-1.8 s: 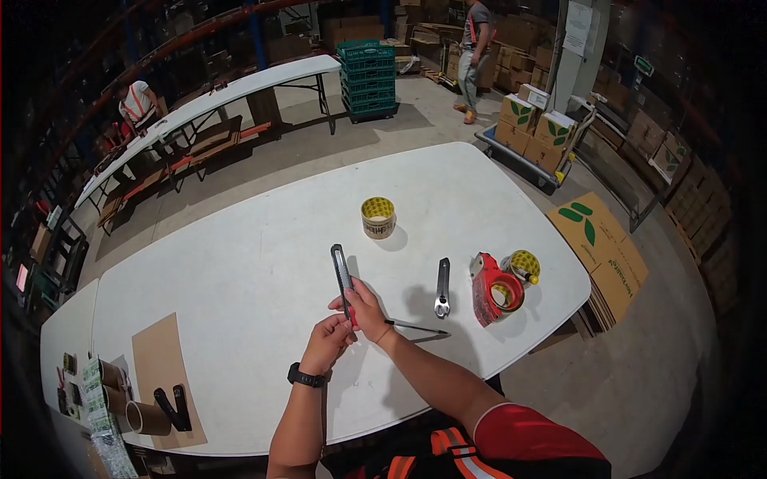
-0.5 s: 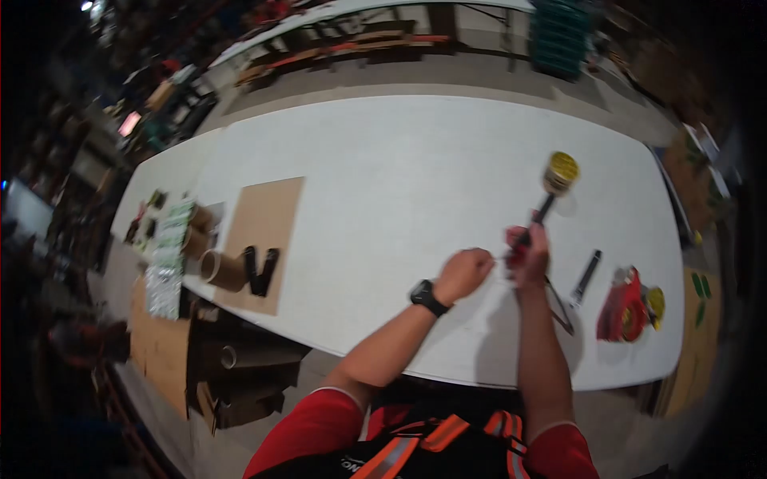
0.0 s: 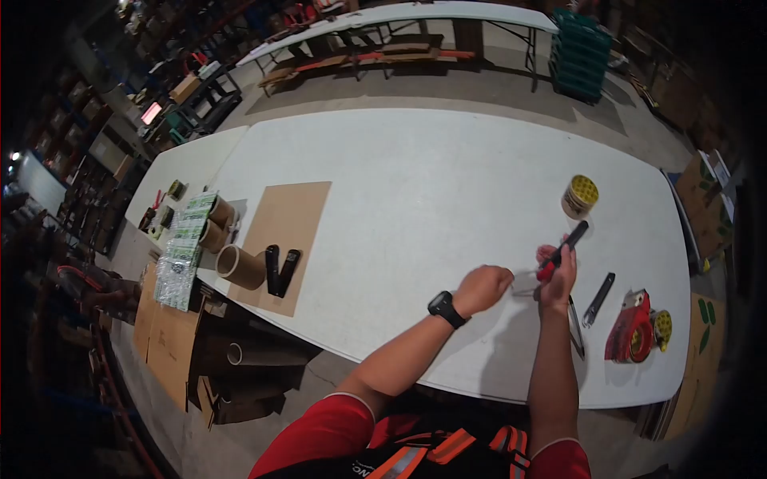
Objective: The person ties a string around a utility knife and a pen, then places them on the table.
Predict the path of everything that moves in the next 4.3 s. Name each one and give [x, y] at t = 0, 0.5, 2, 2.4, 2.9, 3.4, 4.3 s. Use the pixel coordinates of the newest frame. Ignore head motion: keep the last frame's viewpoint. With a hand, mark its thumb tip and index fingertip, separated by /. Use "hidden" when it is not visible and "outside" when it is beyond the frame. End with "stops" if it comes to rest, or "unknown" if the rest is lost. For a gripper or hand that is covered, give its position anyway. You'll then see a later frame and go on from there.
black and red utility knife: [563, 249] [561, 249] [536, 252] stops
black pen: [576, 326] [575, 326] [555, 326] stops
thin white string: [525, 274] [521, 266] [505, 261] [505, 260] hidden hidden [506, 256]
left hand: [510, 279]/[509, 279] [505, 266]/[505, 272] [500, 263]/[497, 269] [497, 261]/[497, 263] stops
right hand: [567, 245]/[562, 235] [558, 244]/[560, 237] [506, 267]/[509, 266] stops

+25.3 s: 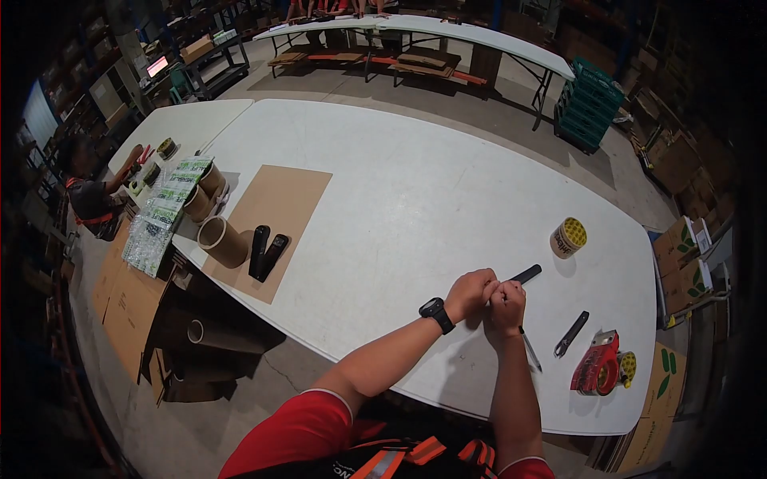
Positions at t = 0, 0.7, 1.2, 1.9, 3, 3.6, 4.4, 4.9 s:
left hand: [496, 282]/[491, 284] [495, 281]/[491, 282] [493, 281]/[489, 282] [494, 280]/[491, 282] [492, 272]/[486, 276] [484, 272]/[484, 270] [496, 297]/[496, 292] [496, 292]/[494, 288]
right hand: [495, 289]/[497, 296] [492, 288]/[494, 294] [492, 288]/[494, 293] [491, 289]/[493, 292] [495, 290]/[494, 293] [502, 288]/[503, 285] [510, 290]/[511, 290] [508, 291]/[517, 280]

